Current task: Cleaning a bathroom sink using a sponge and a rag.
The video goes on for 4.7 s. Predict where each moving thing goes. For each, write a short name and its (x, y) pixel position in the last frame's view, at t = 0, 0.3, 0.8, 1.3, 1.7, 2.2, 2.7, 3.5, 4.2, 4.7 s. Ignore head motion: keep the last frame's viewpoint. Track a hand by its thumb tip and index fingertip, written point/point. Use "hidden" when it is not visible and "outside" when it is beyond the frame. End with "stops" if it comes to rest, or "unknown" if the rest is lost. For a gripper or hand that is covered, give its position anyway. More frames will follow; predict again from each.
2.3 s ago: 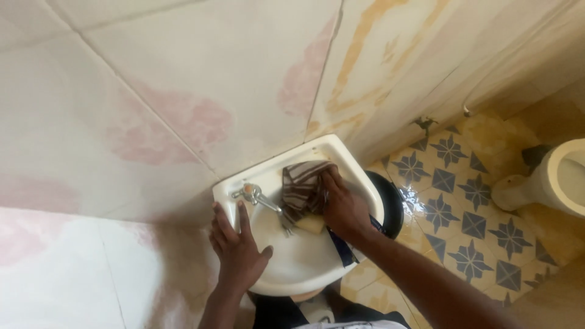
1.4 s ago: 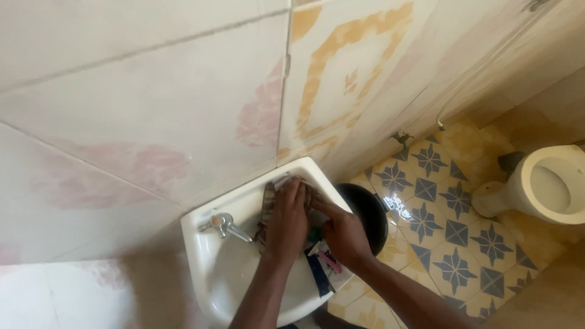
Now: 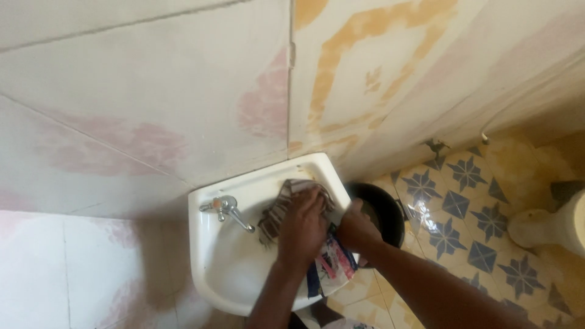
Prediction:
brown and white striped rag: (286, 208) (286, 205) (287, 201) (289, 206) (290, 203) (288, 204) (293, 200) (287, 200) (287, 200) (289, 229)
left hand: (321, 216)/(322, 198) (321, 206)/(319, 187) (315, 203)/(317, 185) (318, 208)/(318, 195) (319, 209)/(319, 197) (316, 203)/(315, 191) (314, 207)/(315, 195) (311, 197)/(312, 188) (310, 197)/(310, 187) (284, 230)/(285, 219)

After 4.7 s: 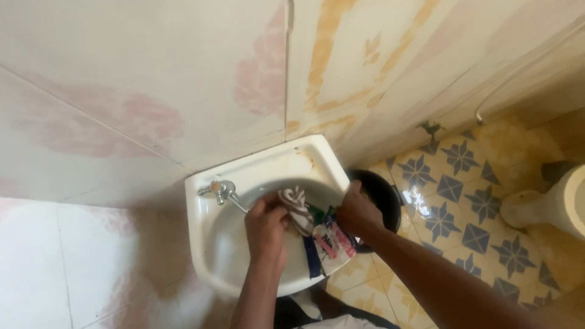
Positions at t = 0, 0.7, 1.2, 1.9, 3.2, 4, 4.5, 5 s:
brown and white striped rag: (292, 207) (293, 221) (317, 185) (304, 167) (272, 171) (267, 173) (292, 166) (265, 169)
left hand: (287, 208)/(288, 196) (281, 222)/(294, 220) (255, 194)/(258, 184) (249, 197)/(256, 176) (240, 185)/(251, 167) (247, 181)/(256, 164) (247, 185)/(261, 152) (250, 178)/(259, 162)
right hand: (337, 207)/(354, 192) (303, 208)/(290, 211) (315, 188)/(332, 179) (291, 182)/(286, 158) (261, 175)/(258, 167) (253, 173)/(260, 168) (279, 163)/(289, 156) (254, 178)/(255, 165)

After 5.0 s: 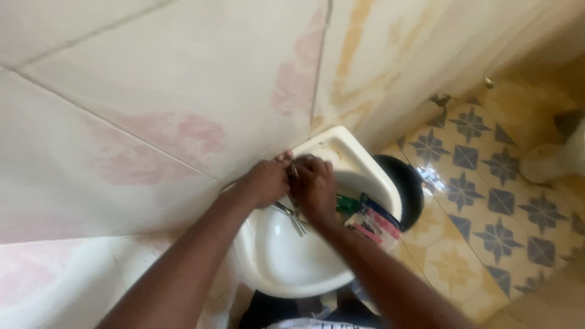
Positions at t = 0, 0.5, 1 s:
brown and white striped rag: (302, 169) (321, 166) (320, 164)
right hand: (293, 180)/(292, 168) (309, 163)/(316, 159) (308, 167)/(315, 156)

